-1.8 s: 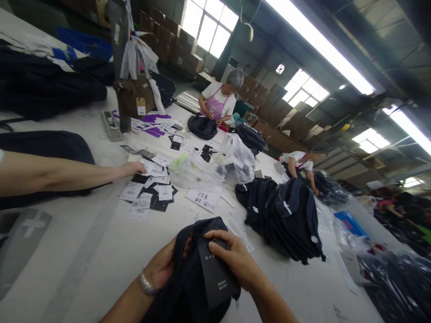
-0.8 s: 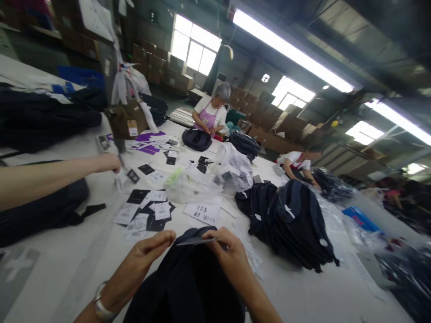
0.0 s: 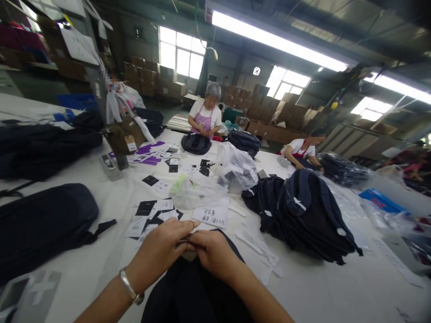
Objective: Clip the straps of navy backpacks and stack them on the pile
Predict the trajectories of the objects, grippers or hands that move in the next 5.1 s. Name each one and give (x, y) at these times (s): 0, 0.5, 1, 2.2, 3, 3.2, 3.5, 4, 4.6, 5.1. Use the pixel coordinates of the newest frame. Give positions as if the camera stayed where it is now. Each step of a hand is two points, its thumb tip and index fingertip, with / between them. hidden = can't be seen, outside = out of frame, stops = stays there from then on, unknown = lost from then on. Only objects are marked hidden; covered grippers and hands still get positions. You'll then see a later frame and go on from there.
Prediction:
black and white hang tag: (189, 249) (171, 228) (157, 209) hidden hidden hidden hidden hidden hidden hidden
navy backpack: (192, 292) (192, 292) (192, 287) (185, 282) outside outside outside outside outside outside
left hand: (190, 244)/(198, 228) (170, 229)/(180, 219) (159, 204)/(162, 200) outside outside outside outside outside outside outside
right hand: (193, 245)/(182, 247) (198, 224)/(189, 225) (210, 254)/(204, 247) outside/(243, 294) outside/(235, 309) outside/(232, 310) outside/(231, 312) outside outside outside

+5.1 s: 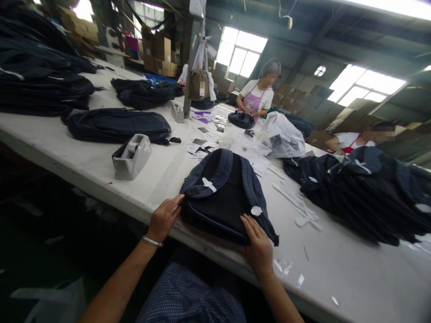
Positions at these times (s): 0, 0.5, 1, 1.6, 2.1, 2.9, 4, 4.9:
navy backpack: (225, 196) (229, 194) (241, 203) (249, 211) (267, 216) (265, 213) (264, 206) (260, 215)
left hand: (182, 208)/(184, 198) (210, 237)/(219, 216) (207, 235)/(218, 220) (242, 215)/(240, 201) (271, 240)/(280, 219) (285, 235)/(302, 222) (298, 243)/(297, 241) (285, 239)/(289, 223)
right hand: (250, 236)/(241, 218) (232, 256)/(242, 232) (274, 263)/(274, 247) (273, 241)/(273, 230) (286, 240)/(297, 230) (285, 235)/(285, 229) (286, 243)/(290, 236) (291, 247)/(303, 238)

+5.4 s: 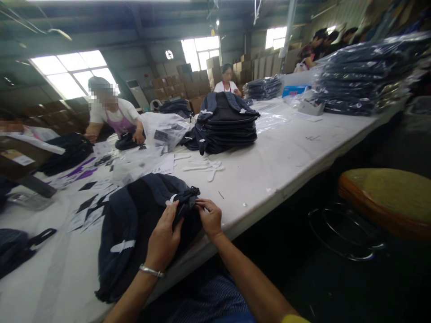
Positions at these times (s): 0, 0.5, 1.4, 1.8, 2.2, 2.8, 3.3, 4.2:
navy backpack: (141, 229) (149, 232) (147, 230) (147, 228) (152, 231) (153, 227) (141, 237) (137, 242)
left hand: (182, 219)/(178, 202) (194, 227)/(191, 209) (187, 217)/(188, 205) (188, 216)/(188, 205) (195, 223)/(195, 208) (210, 241)/(211, 222) (111, 318)/(108, 305) (122, 313)/(110, 295)
right hand: (197, 205)/(196, 204) (214, 199)/(211, 198) (200, 217)/(195, 216) (205, 219)/(200, 214) (212, 213)/(211, 206) (199, 212)/(194, 208) (172, 263)/(152, 254) (176, 277)/(157, 262)

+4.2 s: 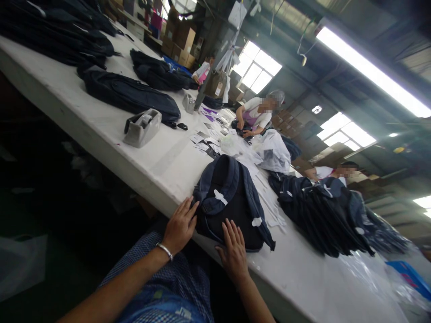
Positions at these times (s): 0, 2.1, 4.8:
navy backpack: (230, 202) (358, 174) (345, 202)
navy backpack: (131, 95) hidden (189, 74)
left hand: (193, 219)/(199, 204) (353, 160)/(338, 156) outside
right hand: (218, 246)/(224, 225) (416, 204)/outside (250, 125)/(250, 123)

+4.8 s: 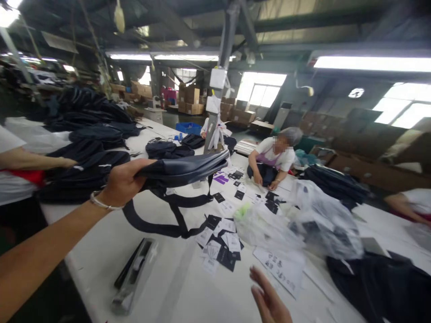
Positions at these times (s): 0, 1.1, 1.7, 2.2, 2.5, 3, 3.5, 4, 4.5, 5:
navy backpack: (182, 170) outside outside outside outside outside outside outside outside outside
left hand: (146, 170)/(157, 161) outside outside outside (330, 293)/(330, 294) (317, 258)/(323, 264) (306, 258)/(309, 263) (303, 261)/(311, 267) (329, 297)/(317, 291) outside
right hand: (255, 288)/(256, 269) outside outside outside outside/(323, 321) (328, 319)/(314, 307) outside outside outside outside

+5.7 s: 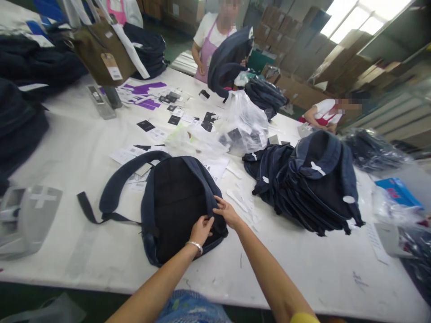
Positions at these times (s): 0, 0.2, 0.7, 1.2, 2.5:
navy backpack: (181, 208) (179, 209) (181, 212) (184, 213) (182, 226)
left hand: (216, 217)/(214, 217) (219, 215)/(216, 213) (218, 219)/(214, 214) (221, 217)/(215, 214) (218, 236)/(213, 232)
right hand: (214, 210)/(213, 196) (215, 209)/(214, 200) (220, 211)/(214, 205) (222, 212)/(216, 210) (238, 201)/(237, 201)

